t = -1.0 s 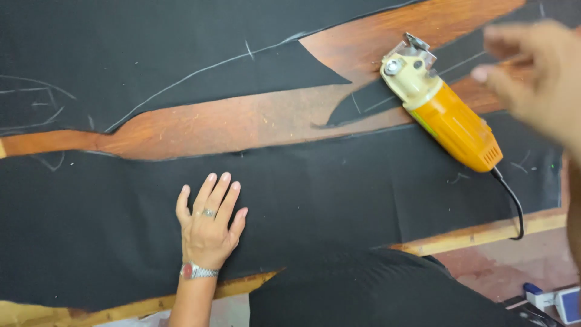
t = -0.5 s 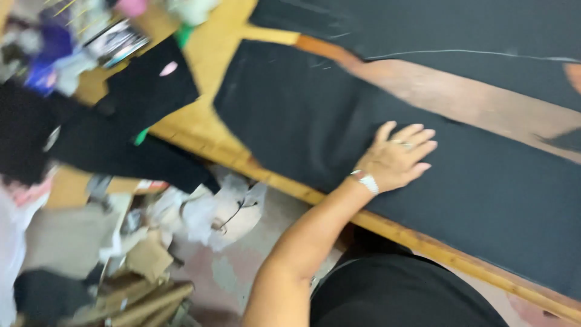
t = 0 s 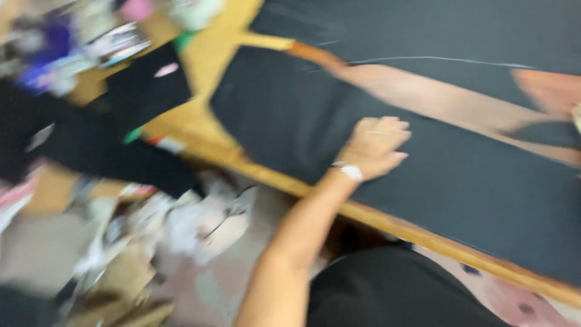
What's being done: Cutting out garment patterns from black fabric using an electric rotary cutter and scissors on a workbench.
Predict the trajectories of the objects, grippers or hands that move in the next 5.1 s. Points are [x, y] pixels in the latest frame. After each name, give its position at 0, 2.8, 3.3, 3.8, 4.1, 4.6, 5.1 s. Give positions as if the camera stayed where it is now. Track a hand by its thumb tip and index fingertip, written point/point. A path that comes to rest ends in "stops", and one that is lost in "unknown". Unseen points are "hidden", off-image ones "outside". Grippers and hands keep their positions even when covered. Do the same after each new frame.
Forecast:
yellow electric rotary cutter: hidden hidden hidden hidden [462, 292] [310, 268] [256, 268]
pinned black fabric trouser panel: [399, 168] [390, 165] [397, 171] [389, 163] [352, 153] [328, 141] [322, 148]
left hand: [403, 155]/[407, 136] [495, 226]/[528, 223] [344, 149]/[338, 117] [342, 131]/[339, 102] [292, 134]/[291, 98] [237, 140]/[242, 142] [245, 129]/[246, 135]

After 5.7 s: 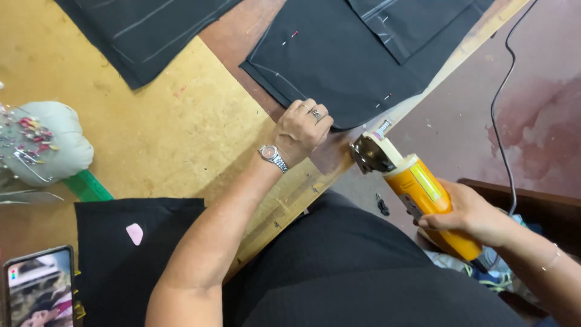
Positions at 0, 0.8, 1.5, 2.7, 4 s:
yellow electric rotary cutter: [418, 189] [400, 179] [399, 177] [381, 150] [341, 104]
pinned black fabric trouser panel: [368, 50] [346, 51] [344, 54] [334, 38] [343, 17]
left hand: [320, 112]/[321, 125] [305, 115]/[314, 122] [304, 122]/[314, 127] [289, 120]/[296, 133] [293, 124]/[301, 133]
right hand: [423, 223]/[412, 199] [399, 212]/[396, 185] [396, 209]/[399, 184] [381, 181]/[385, 156] [343, 135]/[348, 114]

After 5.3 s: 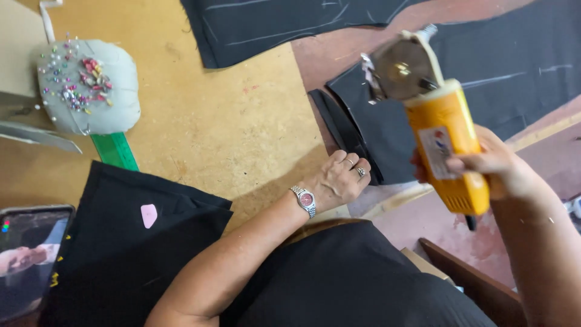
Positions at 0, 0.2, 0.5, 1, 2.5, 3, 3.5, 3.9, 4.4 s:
yellow electric rotary cutter: [439, 132] [488, 188] [512, 248] [501, 290] hidden hidden hidden [537, 239] [504, 210]
pinned black fabric trouser panel: [486, 86] [486, 86] [486, 86] [486, 86] [475, 113] [495, 123] [420, 63] [509, 78] [485, 78]
narrow black fabric offcut strip: [340, 129] [338, 123] [321, 137] [261, 92] [253, 92] stops
left hand: [358, 169]/[360, 174] [370, 170]/[365, 177] [346, 167]/[349, 168] [314, 114]/[317, 91] [495, 70]/[512, 14] [524, 60]/[530, 48] outside [444, 175]/[453, 157] [439, 144]/[461, 138]
right hand: [449, 167]/[418, 141] [498, 221]/[460, 188] [515, 276]/[488, 233] [504, 320]/[479, 276] unknown

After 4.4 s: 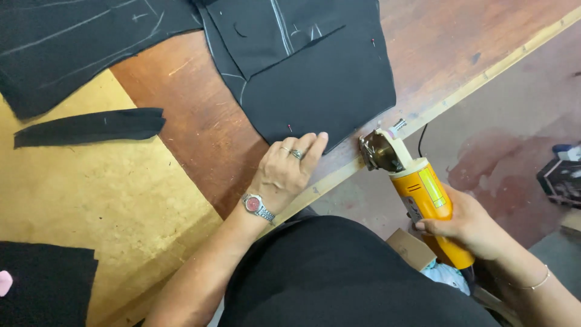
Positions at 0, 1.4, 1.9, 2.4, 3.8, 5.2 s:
yellow electric rotary cutter: [420, 193] [415, 179] [411, 173] [410, 183] [380, 200] [445, 230]
pinned black fabric trouser panel: [304, 64] [287, 67] [287, 68] [278, 71] [263, 85] [291, 57]
left hand: [307, 141]/[321, 133] [302, 144]/[314, 148] [301, 144]/[313, 148] [301, 147]/[307, 152] [285, 169]/[292, 176] [205, 26]/[198, 38]
right hand: [420, 226]/[419, 200] [414, 210]/[415, 182] [409, 206]/[411, 178] [408, 216]/[409, 185] [378, 233]/[382, 201] [438, 259]/[432, 228]

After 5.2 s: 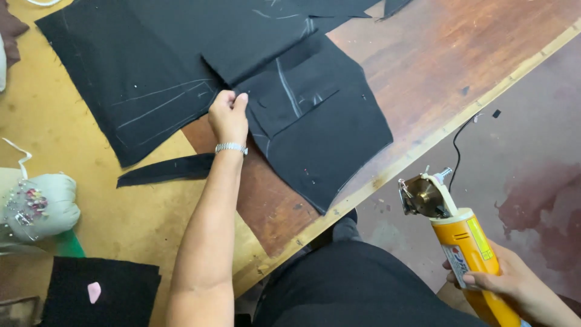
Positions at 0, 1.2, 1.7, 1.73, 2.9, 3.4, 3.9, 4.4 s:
yellow electric rotary cutter: [464, 243] [549, 200] [462, 172] [460, 172] [444, 163] [439, 159] [433, 154] [427, 151]
pinned black fabric trouser panel: [304, 109] [359, 79] [335, 80] [332, 79] [316, 83] stops
left hand: [241, 97]/[237, 105] [436, 151]/[436, 153] [349, 122]/[355, 114] [348, 119]/[355, 112] [321, 133]/[338, 130] [318, 130]/[334, 129] stops
right hand: [460, 272]/[453, 244] [554, 228]/[533, 204] [472, 200]/[464, 182] [469, 200]/[461, 182] [453, 190]/[446, 165] [447, 185]/[441, 163] [442, 180]/[437, 159] [432, 176]/[432, 158]

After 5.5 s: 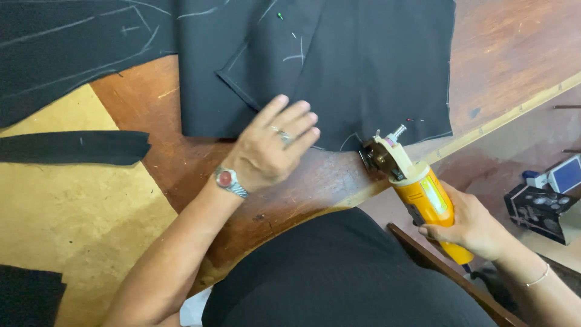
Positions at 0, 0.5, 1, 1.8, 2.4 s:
yellow electric rotary cutter: [421, 196] [432, 230] [450, 224] [429, 235] [425, 221]
pinned black fabric trouser panel: [318, 73] [320, 82] [333, 147] [315, 130] [315, 130]
left hand: [298, 131]/[312, 127] [213, 74]/[187, 59] [270, 250]/[220, 238] [367, 161]/[386, 114] [366, 165]/[386, 115]
right hand: [421, 229]/[419, 200] [430, 261]/[425, 231] [450, 257]/[441, 226] [420, 266]/[421, 235] [419, 253]/[423, 227]

